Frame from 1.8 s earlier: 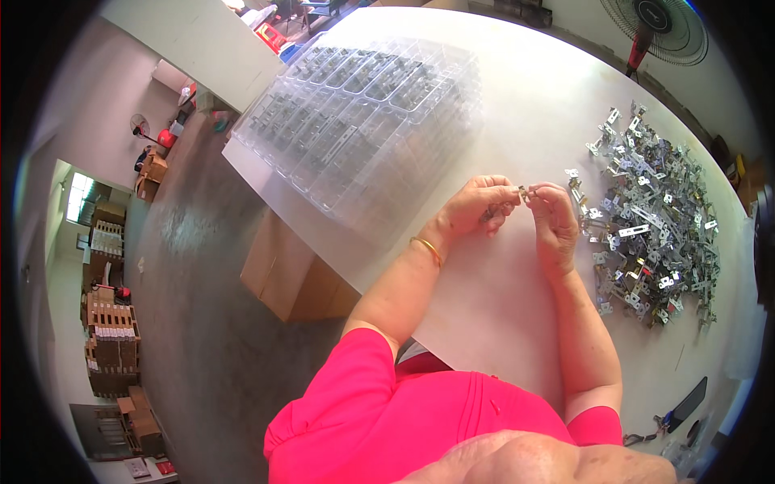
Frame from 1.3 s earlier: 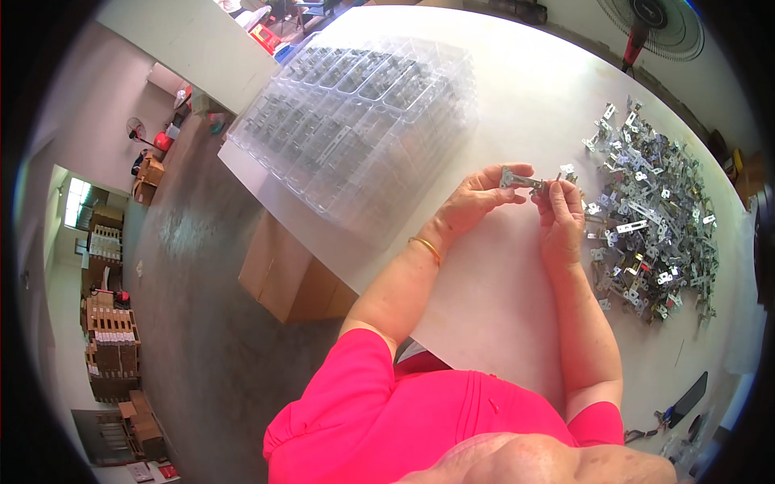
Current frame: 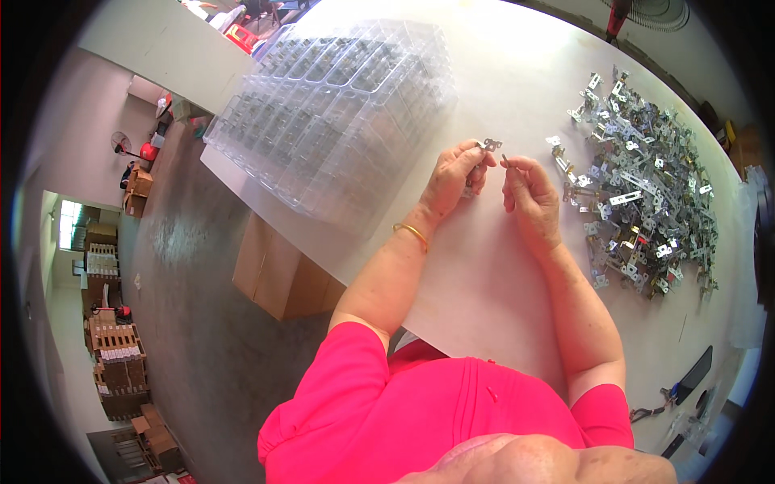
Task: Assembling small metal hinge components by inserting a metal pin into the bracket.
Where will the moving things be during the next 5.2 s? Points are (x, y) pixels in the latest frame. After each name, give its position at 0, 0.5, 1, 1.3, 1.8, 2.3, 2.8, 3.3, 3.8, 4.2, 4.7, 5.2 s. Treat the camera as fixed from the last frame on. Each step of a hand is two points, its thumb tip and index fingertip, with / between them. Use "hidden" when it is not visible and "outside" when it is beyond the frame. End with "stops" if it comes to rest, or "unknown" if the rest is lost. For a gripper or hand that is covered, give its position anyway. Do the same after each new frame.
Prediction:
metal hinge bracket: (483, 154) (487, 153) (486, 156) (493, 163) (498, 169) (485, 150) (489, 158) (502, 168) (504, 170) (517, 182) (484, 159) (485, 147)
small metal pin: (505, 160) (500, 159) (501, 162) (504, 165) (506, 163) (506, 157) (506, 160) (508, 163) (506, 159) (522, 164) (515, 158) hidden
left hand: (477, 149)/(490, 163) (479, 152)/(490, 168) (480, 155)/(482, 163) (484, 162)/(483, 166) (493, 171)/(491, 175) (478, 153)/(488, 167) (482, 159)/(487, 170) (491, 167)/(492, 174) (490, 173)/(491, 176) (502, 181)/(506, 179) (481, 154)/(492, 172) (482, 151)/(493, 157)
right hand: (507, 172)/(504, 164) (506, 173)/(502, 166) (505, 174)/(506, 166) (505, 175)/(508, 161) (510, 170)/(510, 168) (510, 169)/(509, 169) (510, 169)/(509, 170) (515, 169)/(508, 160) (519, 169)/(508, 166) stops

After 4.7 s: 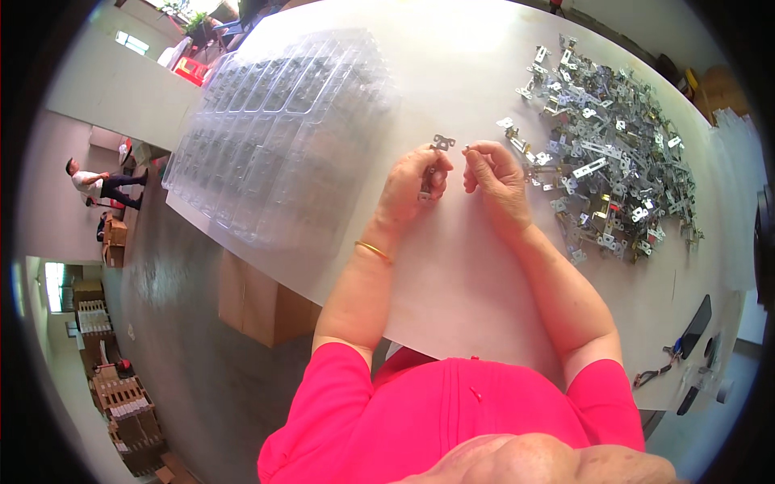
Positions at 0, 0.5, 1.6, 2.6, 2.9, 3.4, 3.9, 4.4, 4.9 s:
metal hinge bracket: (435, 156) (433, 144) (441, 136) (464, 160) (462, 163) (450, 145) (442, 141) stops
small metal pin: (466, 149) hidden (450, 153) hidden hidden (482, 137) (476, 141) (472, 141) hidden
left hand: (431, 152)/(445, 167) (431, 148)/(443, 153) (439, 153)/(435, 139) (454, 171)/(455, 158) (461, 174)/(454, 162) (447, 157)/(439, 155) (440, 153)/(432, 153) stops
right hand: (469, 156)/(465, 151) (472, 154)/(464, 144) (459, 162)/(457, 158) (477, 148)/(471, 148) (483, 144)/(476, 145) (485, 144)/(479, 144) (479, 147)/(473, 148) (476, 150)/(470, 150) unknown

